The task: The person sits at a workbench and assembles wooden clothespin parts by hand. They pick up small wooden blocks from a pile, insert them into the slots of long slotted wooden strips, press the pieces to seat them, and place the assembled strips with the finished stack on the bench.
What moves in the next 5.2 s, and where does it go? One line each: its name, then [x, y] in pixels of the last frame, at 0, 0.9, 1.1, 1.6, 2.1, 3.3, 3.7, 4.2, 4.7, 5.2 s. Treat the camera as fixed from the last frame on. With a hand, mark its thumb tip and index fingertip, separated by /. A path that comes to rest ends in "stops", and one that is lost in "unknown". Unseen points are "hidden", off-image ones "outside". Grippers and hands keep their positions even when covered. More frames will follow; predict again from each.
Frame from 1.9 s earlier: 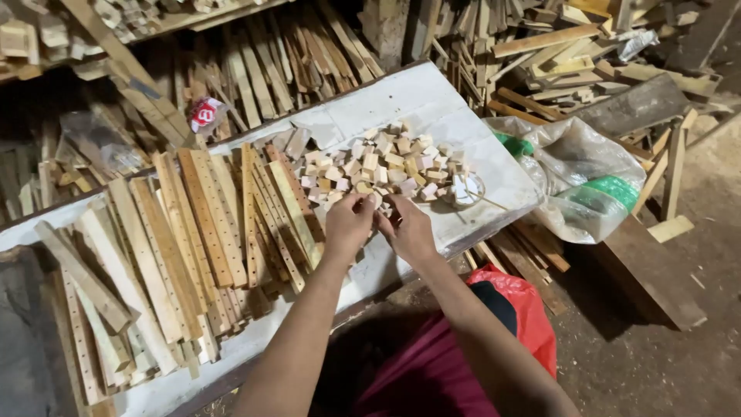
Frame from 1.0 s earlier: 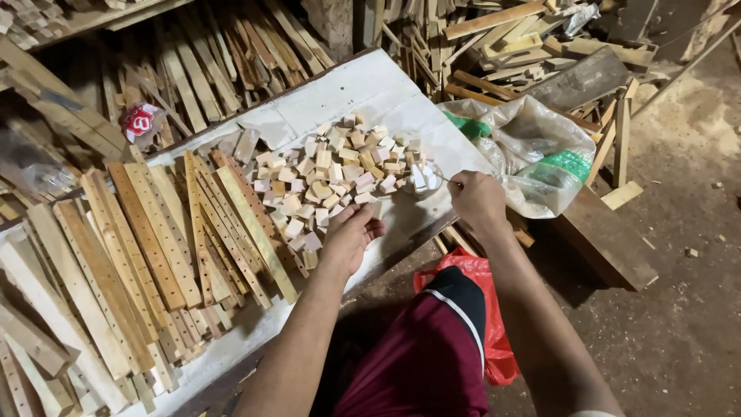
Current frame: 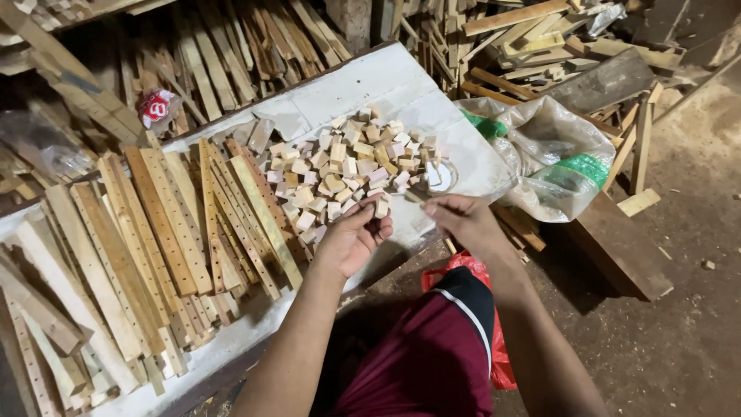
thin glue applicator stick: [416, 198] [382, 219] [382, 220] [383, 224] [389, 219] [416, 208] [458, 180] [456, 175] [416, 216] [409, 231]
small grayish wooden block: [381, 207] [366, 218] [366, 219] [366, 223] [354, 239] hidden hidden hidden hidden hidden
small cream wooden block: hidden hidden hidden hidden hidden hidden [374, 213] [389, 218] stops
left hand: [372, 206]/[379, 197] [355, 221]/[365, 207] [355, 222]/[365, 207] [355, 225]/[365, 206] [362, 250]/[348, 235] [377, 230]/[362, 213] [385, 221]/[371, 205] [380, 221]/[383, 207] stops
right hand: [428, 212]/[426, 208] [400, 235]/[400, 224] [401, 235]/[399, 226] [400, 240]/[399, 229] [403, 234]/[405, 226] [425, 220]/[429, 212] [464, 186]/[463, 181] [469, 183]/[467, 189] [428, 226]/[424, 219] [415, 242]/[413, 228]

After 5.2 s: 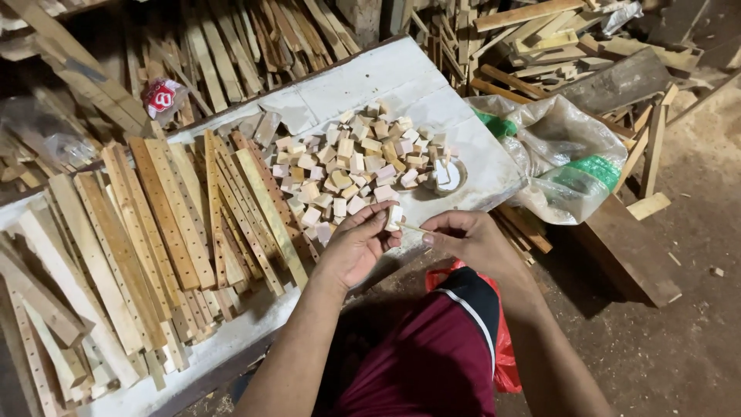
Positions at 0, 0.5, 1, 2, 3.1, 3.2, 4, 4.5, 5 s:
thin glue applicator stick: [417, 229] [415, 229] [427, 228] [459, 179] [465, 188] stops
small cream wooden block: [394, 218] [396, 215] [405, 217] [394, 227] [341, 227] [340, 226] [311, 228] [303, 222] [295, 218]
pale yellow drilled wooden strip: [273, 218] [273, 218] [273, 218] [273, 218] [268, 218] [267, 219] [226, 248] [256, 242] [251, 252]
left hand: [383, 214]/[392, 203] [385, 213]/[395, 202] [395, 213]/[405, 202] [384, 225]/[392, 216] [293, 232]/[275, 240] [287, 230]/[276, 237] [273, 244]/[269, 233] [293, 259]/[288, 250] [245, 234]/[230, 233]
right hand: [422, 241]/[420, 226] [423, 244]/[419, 227] [432, 243]/[431, 228] [460, 208]/[459, 194] [348, 227]/[345, 228] [348, 226]/[345, 226] [317, 226]/[317, 234] [308, 218]/[309, 223] [299, 216]/[297, 223]

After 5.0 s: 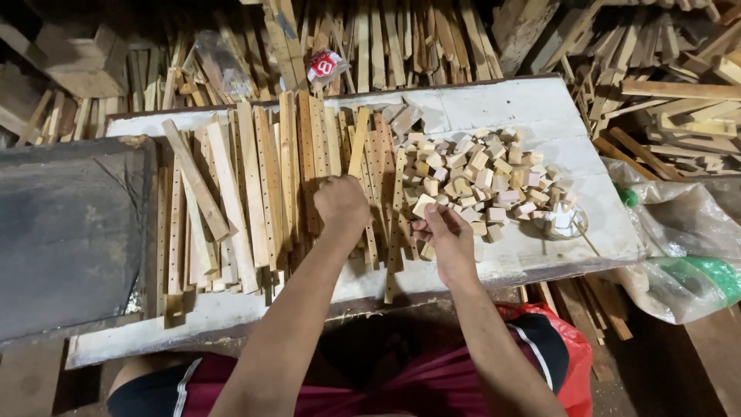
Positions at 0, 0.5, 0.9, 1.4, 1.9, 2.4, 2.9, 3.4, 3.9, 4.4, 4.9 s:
small cream wooden block: [424, 206] [429, 199] [426, 202] [398, 202] [367, 197] [403, 197] [429, 212] [415, 218] [401, 227] [391, 229] [389, 233]
golden drilled wooden strip: [354, 171] [367, 187] [362, 189] [283, 168] stops
cream wooden strip: [254, 183] [254, 183] [254, 183] [254, 183] [227, 189] [348, 218] [388, 231] [400, 246] [406, 250] stops
left hand: [358, 205]/[345, 200] [382, 210]/[370, 208] [386, 212]/[380, 210] [311, 191]/[307, 198] [257, 193]/[247, 188] [355, 236]/[338, 216] [402, 233]/[392, 219] [392, 237]/[375, 206] [395, 243]/[389, 211] [393, 242]/[389, 214] [396, 243]/[390, 222]
right hand: [430, 206]/[423, 212] [436, 200]/[428, 206] [433, 205]/[428, 209] [408, 201]/[405, 204] [369, 196]/[366, 202] [411, 197]/[407, 204] [444, 213]/[441, 204] [427, 224]/[426, 214] [412, 234]/[419, 217] [404, 240]/[406, 227] [396, 248]/[402, 236]

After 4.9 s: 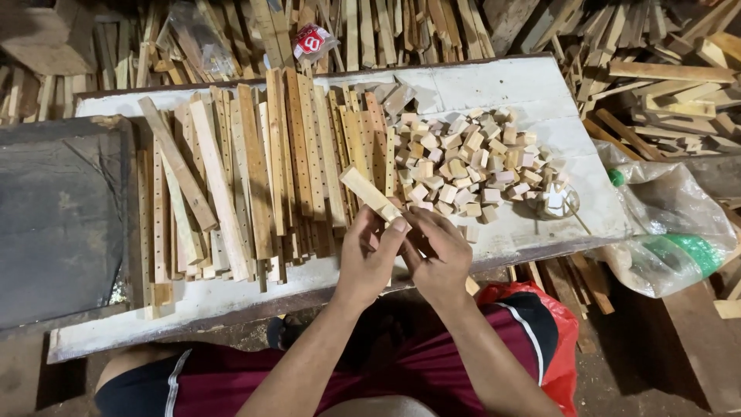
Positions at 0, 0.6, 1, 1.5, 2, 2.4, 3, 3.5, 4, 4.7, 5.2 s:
small cream wooden block: [390, 213] [396, 214] [395, 211] [390, 214] [388, 215] [399, 207] [389, 221] [388, 222] [387, 220] [359, 285] [338, 331]
cream wooden strip: [409, 231] [413, 232] [410, 229] [412, 236] [413, 238] [408, 226] [417, 236] [416, 238] [415, 238] [387, 246] [386, 289]
left hand: [398, 223]/[390, 201] [407, 223]/[400, 210] [406, 217]/[376, 187] [403, 227]/[388, 209] [391, 232]/[376, 212] [357, 213]/[373, 203] [409, 235]/[396, 201] [403, 232]/[394, 205] [406, 230]/[395, 204] [411, 271]/[404, 268] [411, 270]/[407, 264]
right hand: [398, 229]/[404, 216] [401, 228]/[402, 216] [399, 227]/[404, 212] [395, 230]/[397, 219] [396, 231]/[398, 220] [397, 223]/[402, 207] [401, 229]/[401, 233] [402, 229]/[403, 230] [400, 227]/[400, 228] [441, 266]/[440, 249] [452, 277]/[459, 197]

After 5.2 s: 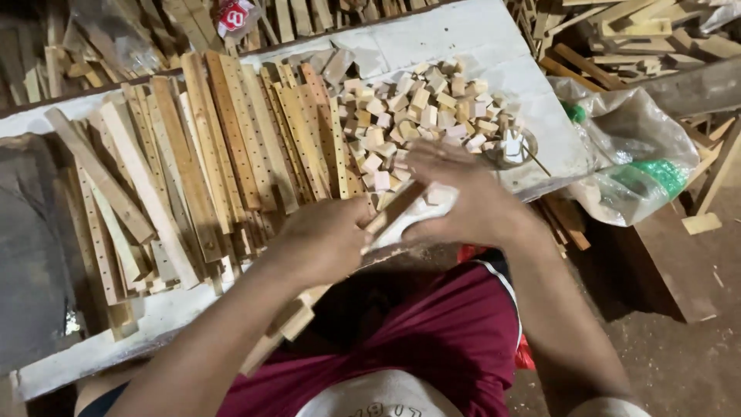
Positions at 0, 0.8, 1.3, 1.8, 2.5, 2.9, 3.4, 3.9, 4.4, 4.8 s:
small grayish wooden block: hidden [425, 200] [384, 182] [352, 202] [340, 214] [334, 214] [343, 207] [342, 206] [330, 228] [325, 230]
small cream wooden block: [296, 320] [397, 273] [429, 268] hidden hidden hidden hidden hidden hidden hidden
cream wooden strip: [338, 269] [356, 229] [380, 226] [369, 225] [361, 226] [356, 227] [363, 221] [364, 221] [363, 231] [359, 236]
left hand: [363, 245]/[361, 239] [326, 209]/[319, 199] [349, 211]/[333, 193] [352, 217]/[335, 183] [348, 220]/[340, 193] [342, 219]/[338, 196] [342, 215]/[343, 194] [321, 221]/[333, 192] [346, 238]/[329, 198] [342, 236]/[329, 202]
right hand: [405, 245]/[399, 161] [427, 221]/[434, 208] [387, 191]/[388, 170] [358, 216]/[365, 193] [362, 214]/[362, 209] [355, 216]/[355, 211] [362, 218]/[359, 208] [348, 222]/[350, 202] [343, 228]/[345, 223] [339, 227]/[343, 226]

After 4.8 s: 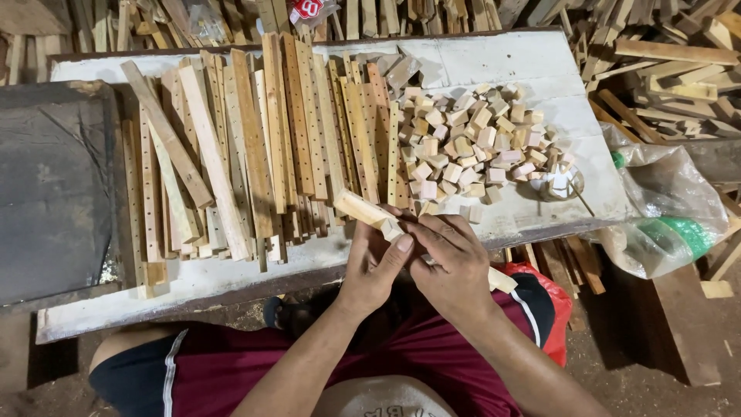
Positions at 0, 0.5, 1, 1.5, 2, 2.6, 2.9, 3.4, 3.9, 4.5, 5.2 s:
small grayish wooden block: [393, 229] [394, 228] [393, 224] [392, 225] [377, 206] [384, 202] [387, 201] [392, 198] [393, 200] [381, 182] hidden
small cream wooden block: hidden hidden hidden hidden [448, 309] [408, 298] [409, 271] hidden hidden [418, 301] [392, 270]
cream wooden strip: [425, 241] [426, 241] [429, 242] [428, 242] [411, 251] [398, 249] [400, 246] [409, 240] [411, 243] [399, 237] [383, 221]
left hand: [411, 239]/[401, 204] [410, 236]/[402, 209] [413, 234]/[404, 209] [409, 231]/[402, 208] [379, 205]/[384, 203] [381, 173]/[400, 168] [384, 172]/[395, 173] [403, 202]/[401, 182] [396, 206]/[397, 180] [372, 182]/[362, 175] [377, 141]/[382, 154]
right hand: [406, 229]/[408, 229] [410, 228]/[411, 229] [407, 225]/[406, 225] [408, 226]/[406, 226] [431, 246]/[428, 227] [405, 245]/[400, 250] [408, 249]/[405, 245] [408, 215]/[402, 211] [409, 217]/[404, 221] [417, 218]/[420, 206] [405, 269]/[397, 279]

